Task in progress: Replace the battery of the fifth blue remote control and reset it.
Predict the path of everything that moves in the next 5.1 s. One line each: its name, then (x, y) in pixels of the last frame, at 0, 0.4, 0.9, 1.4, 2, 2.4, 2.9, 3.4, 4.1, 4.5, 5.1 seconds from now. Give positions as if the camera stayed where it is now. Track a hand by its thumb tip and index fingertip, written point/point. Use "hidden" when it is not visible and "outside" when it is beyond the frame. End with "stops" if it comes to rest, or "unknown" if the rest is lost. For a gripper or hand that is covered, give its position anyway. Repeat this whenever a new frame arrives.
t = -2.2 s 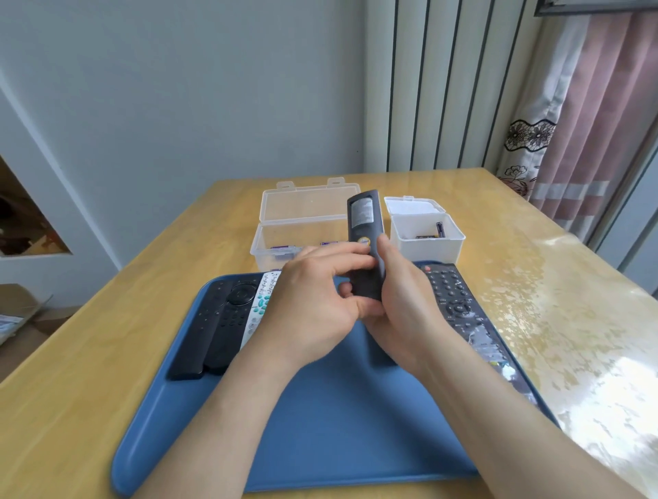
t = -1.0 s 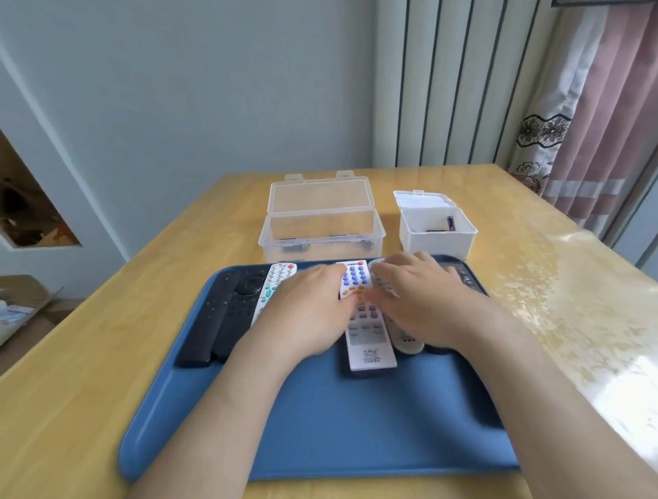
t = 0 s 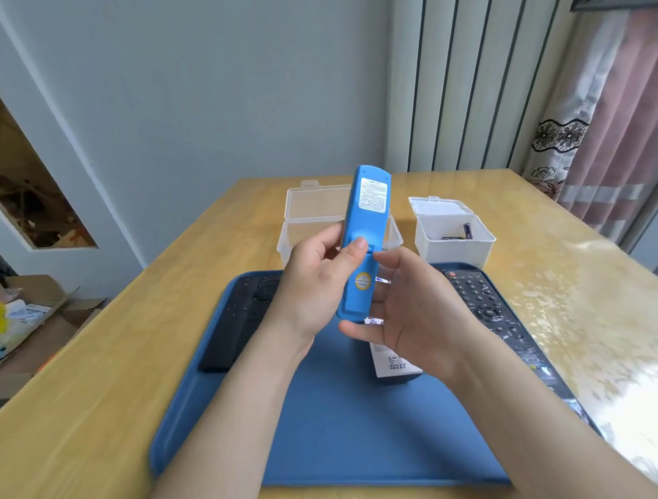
blue remote with white face: (364, 243) (395, 251) (397, 238) (419, 237) (396, 249) (396, 246) (391, 256) (380, 263) (388, 251) (390, 246) (394, 242)
blue battery cover: (360, 284) (378, 293) (379, 281) (336, 418) stops
purple battery: hidden hidden hidden (399, 265) (388, 275) (392, 274) (389, 282) (380, 289) (381, 272) (361, 242) hidden
purple battery: hidden hidden hidden (410, 268) (399, 273) (401, 270) (397, 278) (388, 286) (395, 273) (398, 271) (400, 268)
left hand: (364, 241)/(377, 235) (388, 258)/(402, 224) (388, 272)/(393, 252) (368, 355)/(386, 353) (388, 286)/(384, 263) (394, 285)/(389, 260) (384, 273)/(378, 255) (364, 270)/(368, 255) (385, 267)/(381, 253) (357, 234)/(358, 217) (397, 282)/(388, 262)
right hand: (365, 255)/(334, 256) (377, 270)/(354, 257) (380, 260)/(356, 242) (413, 225)/(384, 242) (408, 225)/(364, 251) (415, 216)/(365, 255) (409, 221)/(356, 257) (399, 227)/(353, 276) (412, 221)/(357, 256) (412, 219)/(361, 256) (411, 220)/(365, 250)

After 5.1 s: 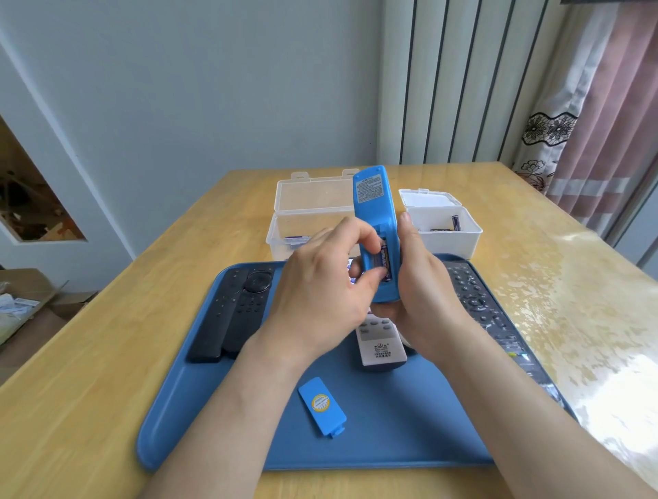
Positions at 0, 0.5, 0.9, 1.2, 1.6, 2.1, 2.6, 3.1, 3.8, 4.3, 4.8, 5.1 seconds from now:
blue remote with white face: (378, 233) (372, 243) (355, 256) (354, 257) (368, 243) (373, 231) (369, 220) (426, 216) (458, 192) (392, 246) (372, 258) (352, 241)
purple battery: (386, 258) (376, 269) (366, 278) (363, 276) (377, 265) (382, 259) (404, 251) (424, 244) (483, 194) (398, 207) (375, 219) (346, 199)
left hand: (382, 272)/(373, 253) (378, 281)/(373, 257) (374, 295)/(367, 266) (373, 294)/(369, 255) (371, 270)/(366, 252) (369, 249)/(363, 252) (371, 245)/(366, 246) (358, 246)/(359, 217) (415, 179)/(432, 153) (406, 229)/(385, 210) (385, 247)/(357, 225) (365, 221)/(342, 215)
right hand: (397, 211)/(351, 241) (392, 208)/(345, 257) (377, 213)/(336, 267) (373, 216)/(337, 269) (393, 211)/(345, 253) (400, 204)/(345, 241) (389, 207)/(341, 242) (412, 237)/(404, 220) (472, 193)/(476, 186) (397, 197)/(379, 199) (371, 204)/(350, 212) (344, 215)/(324, 213)

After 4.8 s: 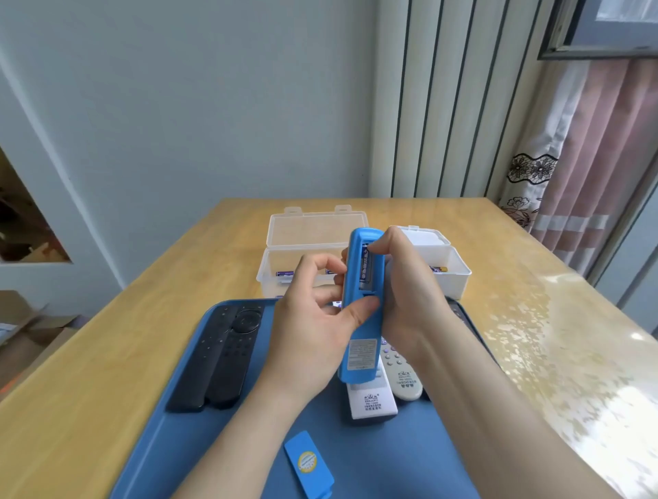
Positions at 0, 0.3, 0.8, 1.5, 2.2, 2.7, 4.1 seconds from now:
blue remote with white face: (362, 306) (343, 289) (350, 299) (348, 308) (476, 258) (411, 250) (362, 259)
purple battery: (365, 266) (337, 247) (330, 261) (323, 272) (421, 242) hidden hidden
left hand: (375, 295)/(348, 274) (355, 271)/(333, 264) (324, 275)/(317, 253) (317, 264)/(320, 248) (411, 233)/(419, 235) (303, 244)/(320, 248) (330, 240)/(326, 224)
right hand: (362, 251)/(341, 257) (335, 261)/(315, 259) (348, 254)/(316, 266) (345, 263)/(319, 277) (459, 247)/(461, 237) (391, 242)/(390, 232) (327, 251)/(334, 248)

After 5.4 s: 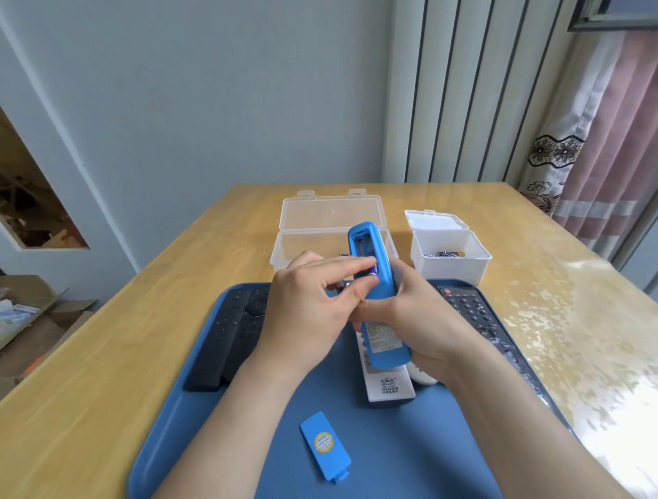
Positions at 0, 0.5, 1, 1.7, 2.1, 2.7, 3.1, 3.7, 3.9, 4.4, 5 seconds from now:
blue remote with white face: (378, 294) (364, 296) (350, 311) (384, 288) (380, 295) (361, 307) (361, 306) (364, 300) (358, 308) (386, 308) (377, 313)
blue battery cover: (326, 446) (326, 446) (326, 446) (326, 446) (326, 446) (326, 446) (326, 446) (326, 446) (326, 446) (326, 446) (333, 356)
purple battery: (367, 271) (353, 258) (329, 265) (381, 247) (376, 245) (351, 266) (357, 261) (355, 249) (343, 258) (366, 262) (353, 279)
purple battery: hidden (335, 310) (313, 325) (342, 277) (336, 268) (341, 269) (349, 263) (345, 250) (333, 262) (357, 265) (346, 283)
left hand: (374, 276)/(375, 249) (355, 268)/(351, 235) (332, 278)/(336, 233) (349, 272)/(342, 261) (327, 245)/(334, 238) (336, 249)/(332, 234) (339, 248)/(342, 235) (339, 255)/(333, 215) (326, 250)/(346, 248) (360, 375)/(338, 340) (359, 389)/(345, 377)
right hand: (343, 314)/(347, 284) (330, 320)/(331, 277) (318, 340)/(311, 283) (346, 286)/(348, 271) (371, 259)/(352, 274) (354, 252)/(332, 283) (367, 245)/(329, 291) (344, 265)/(334, 282) (338, 274)/(329, 287) (360, 278)/(358, 290) (360, 323)/(343, 285)

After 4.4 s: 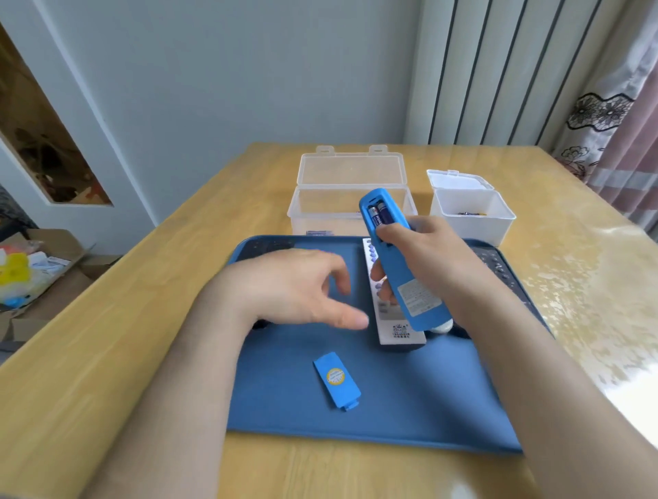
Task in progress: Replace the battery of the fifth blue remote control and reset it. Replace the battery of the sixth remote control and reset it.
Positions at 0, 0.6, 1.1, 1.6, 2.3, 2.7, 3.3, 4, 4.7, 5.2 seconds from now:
blue remote with white face: (402, 260) (399, 263) (396, 228) (441, 247) (440, 250) (443, 251) (397, 199) (350, 284) (347, 298) (347, 298)
blue battery cover: (337, 381) (348, 302) (352, 225) (372, 229) (411, 272) (413, 279) hidden hidden hidden hidden
purple battery: (385, 214) (371, 230) (353, 242) (408, 271) hidden hidden hidden hidden hidden hidden
purple battery: (375, 217) (363, 234) (355, 249) (418, 275) (423, 273) hidden hidden hidden hidden hidden
rounded black remote: (277, 265) (277, 265) (277, 265) (277, 265) (277, 265) (277, 265) (277, 265) (277, 265) (266, 289) (335, 180)
left hand: (373, 320)/(352, 289) (371, 332)/(358, 321) (350, 212)/(356, 228) (375, 213)/(381, 199) (417, 256)/(418, 237) (424, 266)/(431, 239) (390, 238)/(387, 219) (353, 271)/(339, 257) (300, 278)/(277, 261) (336, 207)/(343, 202)
right hand: (378, 229)/(374, 242) (375, 273)/(359, 236) (390, 216)/(403, 203) (433, 195)/(417, 204) (426, 192)/(411, 203) (434, 189)/(416, 201) (418, 172)/(401, 191) (360, 282)/(366, 255) (325, 296)/(332, 260) (354, 215)/(325, 218)

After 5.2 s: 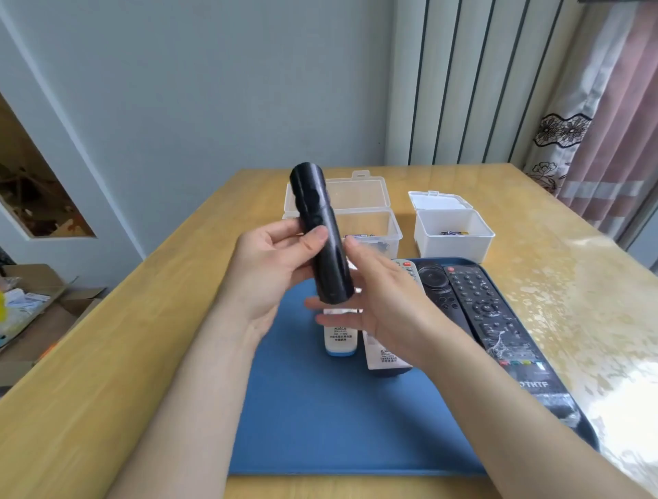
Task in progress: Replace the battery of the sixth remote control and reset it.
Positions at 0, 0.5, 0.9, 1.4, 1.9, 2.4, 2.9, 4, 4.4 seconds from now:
rounded black remote: (322, 233) (343, 244) (346, 244) (364, 242) (386, 245) (394, 239) (371, 242) (384, 244) (372, 250)
black battery cover: (329, 257) (349, 269) (351, 270) (366, 265) (386, 260) (324, 353) (312, 405) stops
purple battery: hidden hidden hidden hidden hidden (395, 269) (380, 277) (378, 272) (374, 281)
left hand: (324, 235)/(331, 229) (336, 234)/(351, 242) (340, 233)/(355, 241) (356, 243)/(333, 195) (403, 285)/(400, 251) (331, 295)/(343, 313) (373, 273)/(373, 260) (377, 280)/(376, 258) (376, 273)/(366, 257)
right hand: (341, 242)/(313, 247) (343, 246)/(323, 256) (346, 250)/(328, 255) (356, 241)/(341, 234) (400, 210)/(356, 237) (415, 221)/(382, 240) (395, 216)/(352, 234) (393, 207)/(351, 243) (384, 206)/(342, 237)

